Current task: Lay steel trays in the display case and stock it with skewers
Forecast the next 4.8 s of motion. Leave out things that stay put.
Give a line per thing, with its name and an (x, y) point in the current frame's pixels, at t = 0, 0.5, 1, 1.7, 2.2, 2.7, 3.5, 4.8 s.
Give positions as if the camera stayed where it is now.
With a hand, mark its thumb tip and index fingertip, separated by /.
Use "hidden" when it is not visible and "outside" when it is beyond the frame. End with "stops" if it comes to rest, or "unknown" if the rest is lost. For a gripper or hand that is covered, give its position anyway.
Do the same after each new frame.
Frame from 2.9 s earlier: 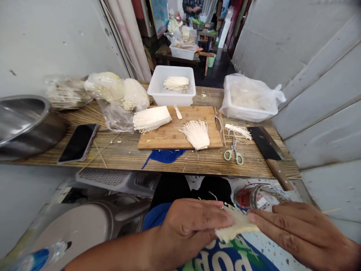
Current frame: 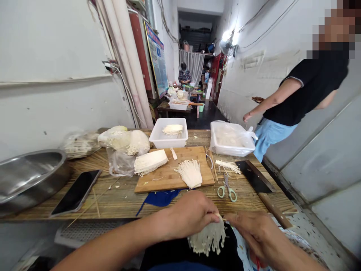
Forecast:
enoki mushroom bunch: (208, 235) (209, 210) (213, 212) (207, 191) (206, 188) (208, 189) (207, 189) (200, 200)
bamboo skewer: (225, 219) (232, 203) (232, 203) (228, 191) (222, 181) (224, 183) (223, 182) (221, 191)
left hand: (220, 221)/(217, 226) (213, 194)/(213, 197) (214, 199)/(210, 206) (216, 184)/(213, 184) (213, 182)/(210, 182) (218, 181)/(216, 176) (211, 185)/(215, 177) (210, 193)/(207, 190)
right hand: (234, 224)/(223, 230) (240, 207)/(226, 205) (239, 208)/(226, 205) (231, 189)/(226, 197) (226, 184)/(219, 186) (228, 186)/(220, 186) (228, 186)/(219, 185) (241, 198)/(229, 196)

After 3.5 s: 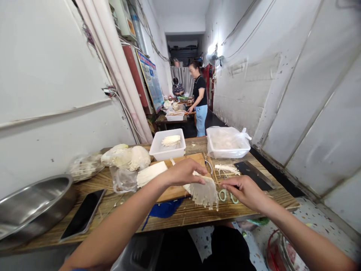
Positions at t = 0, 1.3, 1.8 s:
enoki mushroom bunch: (204, 191) (198, 202) (197, 207)
bamboo skewer: (219, 184) (216, 191) (218, 193)
left hand: (207, 187)/(210, 180) (206, 194)/(203, 193) (208, 196)/(210, 195)
right hand: (222, 186)/(215, 187) (233, 195)/(224, 195) (235, 198)/(226, 201)

